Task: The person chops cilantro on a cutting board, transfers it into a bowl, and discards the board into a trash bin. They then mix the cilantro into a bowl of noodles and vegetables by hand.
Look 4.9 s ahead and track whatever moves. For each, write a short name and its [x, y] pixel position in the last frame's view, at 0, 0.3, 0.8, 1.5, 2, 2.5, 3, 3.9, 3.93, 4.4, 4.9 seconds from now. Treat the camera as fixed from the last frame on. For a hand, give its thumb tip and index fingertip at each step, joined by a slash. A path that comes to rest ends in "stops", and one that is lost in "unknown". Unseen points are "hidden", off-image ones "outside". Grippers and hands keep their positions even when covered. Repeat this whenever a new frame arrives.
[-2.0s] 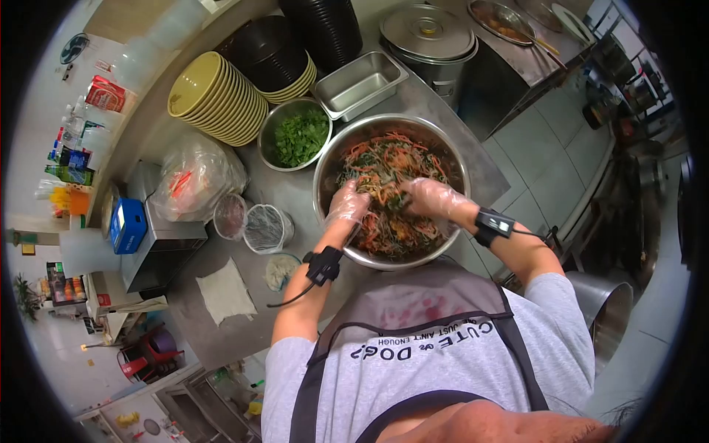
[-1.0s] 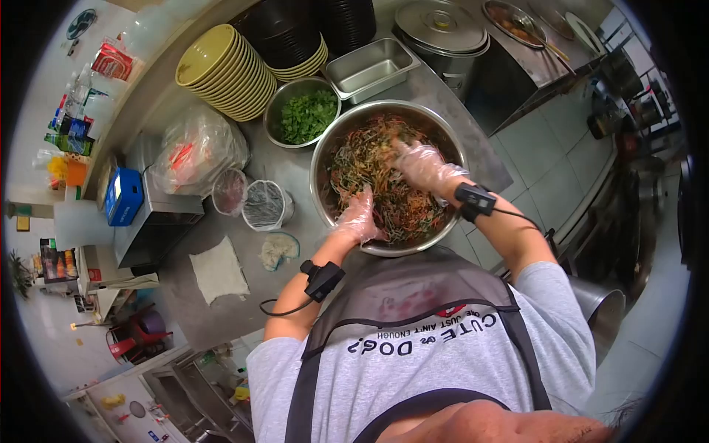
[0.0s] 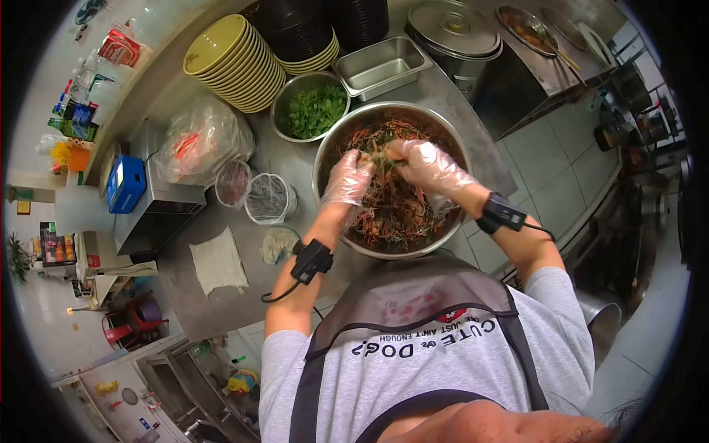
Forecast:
left hand: [369, 166]/[360, 153] [373, 195]/[366, 170] [368, 182]/[343, 171] [371, 169]/[365, 163] [385, 180]/[378, 157] [376, 205]/[362, 184] [374, 191]/[342, 164] [373, 187]/[377, 166] [368, 187]/[373, 167] [374, 162]/[366, 138] [361, 192]/[365, 175]
right hand: [400, 166]/[391, 152] [406, 214]/[396, 208] [412, 194]/[393, 172] [411, 162]/[399, 146] [415, 184]/[400, 155] [424, 201]/[421, 192] [431, 213]/[415, 192] [403, 183]/[402, 168] [405, 184]/[401, 167] [380, 160]/[371, 143] [400, 213]/[381, 198]

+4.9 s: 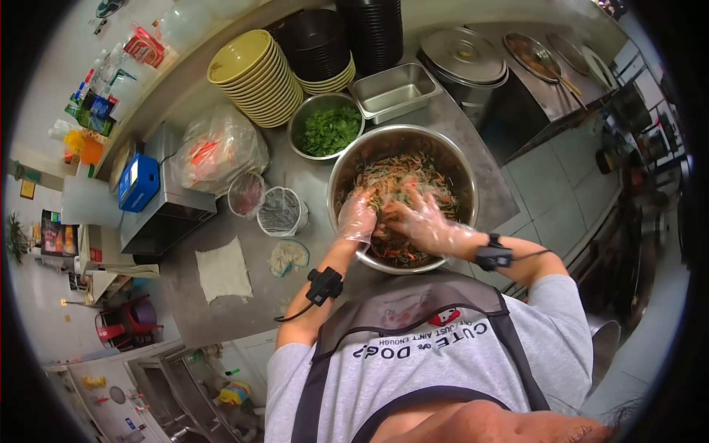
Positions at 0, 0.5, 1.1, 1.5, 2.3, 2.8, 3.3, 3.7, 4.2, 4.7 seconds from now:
left hand: [373, 209]/[377, 194] [392, 222]/[357, 188] [385, 194]/[382, 183] [397, 178]/[397, 168] [384, 221]/[373, 213] [383, 186]/[364, 174] [382, 180]/[387, 182] [385, 209]/[379, 193] [384, 203]/[393, 217] [401, 190]/[396, 174]
right hand: [409, 230]/[391, 216] [421, 223]/[416, 203] [407, 187]/[400, 179] [419, 174]/[412, 169] [429, 246]/[430, 228] [402, 187]/[389, 160] [425, 176]/[414, 170] [401, 229]/[385, 216] [415, 207]/[433, 195] [414, 187]/[408, 176]

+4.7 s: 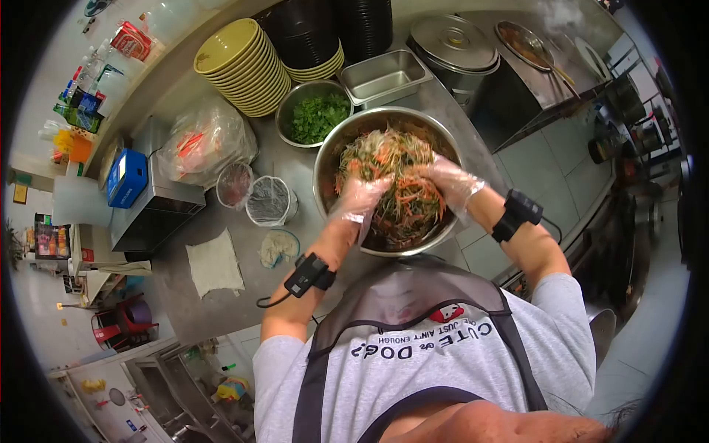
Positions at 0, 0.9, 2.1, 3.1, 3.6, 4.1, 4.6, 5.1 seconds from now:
left hand: [391, 176]/[385, 160] [369, 196]/[370, 182] [391, 182]/[391, 194] [385, 152]/[385, 128] [373, 177]/[359, 169] [371, 189]/[367, 174] [370, 162]/[370, 139] [377, 176]/[365, 157]
right hand: [404, 172]/[398, 161] [409, 232]/[402, 231] [400, 180]/[406, 184] [411, 131]/[396, 106] [418, 189]/[409, 159] [413, 159]/[404, 159] [406, 172]/[382, 144] [409, 169]/[386, 145]

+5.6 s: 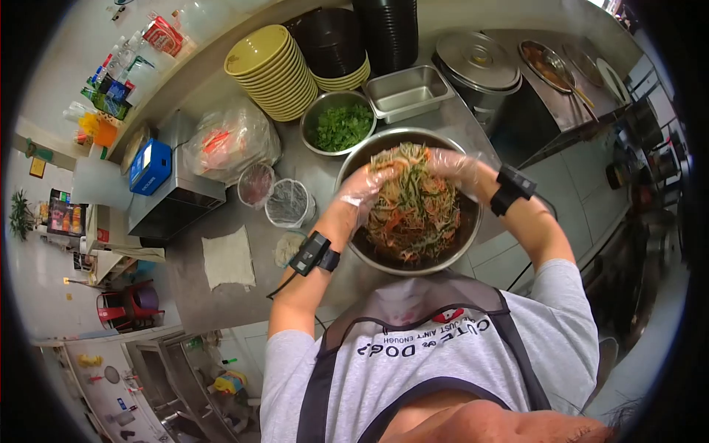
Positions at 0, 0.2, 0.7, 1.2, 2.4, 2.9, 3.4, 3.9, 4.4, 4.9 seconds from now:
noodle and shredded vegetable mixture: [408, 199] [410, 197] [412, 213] [405, 200] [412, 200] [405, 205] [406, 202] [403, 197] [408, 185] [407, 187]
left hand: [399, 169]/[403, 162] [400, 158]/[405, 150] [390, 198]/[393, 185] [391, 196]/[392, 206] [388, 167]/[392, 151] [369, 185]/[372, 179] [378, 212]/[387, 220] [396, 198]/[395, 186] [393, 153]/[389, 135] [393, 160]/[397, 135]
right hand: [427, 169]/[410, 159] [426, 166]/[414, 153] [438, 197]/[443, 187] [417, 183]/[411, 193] [419, 157]/[403, 134] [416, 221]/[401, 205] [418, 208]/[429, 193] [420, 193]/[415, 192] [419, 156]/[410, 141] [428, 151]/[406, 126]

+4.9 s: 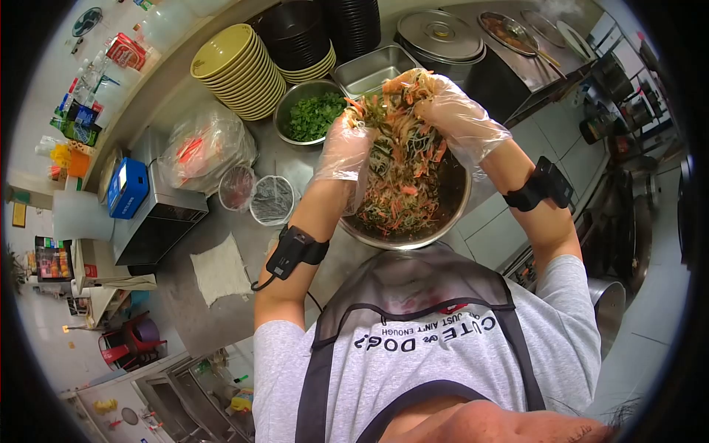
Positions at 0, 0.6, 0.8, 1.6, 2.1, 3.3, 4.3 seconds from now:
noodle and shredded vegetable mixture: [397, 155] [393, 179] [395, 171] [395, 180] [400, 169] [394, 184] [412, 167]
left hand: [377, 131]/[377, 107] [367, 159]/[368, 130] [364, 163]/[362, 142] [370, 154]/[373, 170] [380, 145]/[387, 142] [360, 185]/[376, 197] [399, 121]/[399, 118]
right hand: [414, 113]/[388, 93] [406, 196]/[393, 173] [396, 226]/[382, 212] [399, 148]/[393, 153] [414, 155]/[405, 144] [365, 161]/[368, 158] [419, 111]/[404, 96]

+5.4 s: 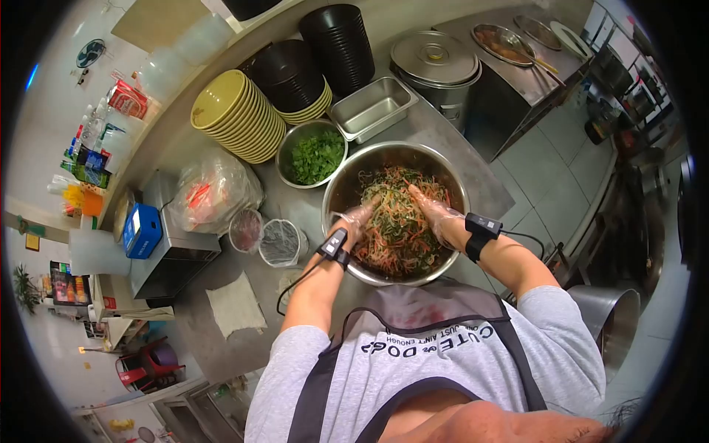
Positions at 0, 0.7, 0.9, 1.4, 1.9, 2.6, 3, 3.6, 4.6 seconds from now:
noodle and shredded vegetable mixture: [399, 219] [397, 206] [397, 210] [392, 212] [392, 232] [388, 216] [393, 216] [397, 216] [391, 221]
left hand: [378, 196]/[380, 211] [364, 198]/[371, 194] [357, 187]/[364, 181] [361, 175]/[364, 160] [363, 195]/[372, 185] [377, 240]/[386, 240] [365, 210]/[387, 216] [381, 195]/[369, 170] [368, 227]/[374, 233]
right hand: [412, 189]/[412, 202] [407, 177]/[403, 174] [399, 174]/[396, 171] [407, 172]/[395, 151] [412, 198]/[403, 190] [412, 233]/[402, 213] [387, 190]/[386, 195] [388, 184]/[377, 163] [404, 204]/[413, 214]

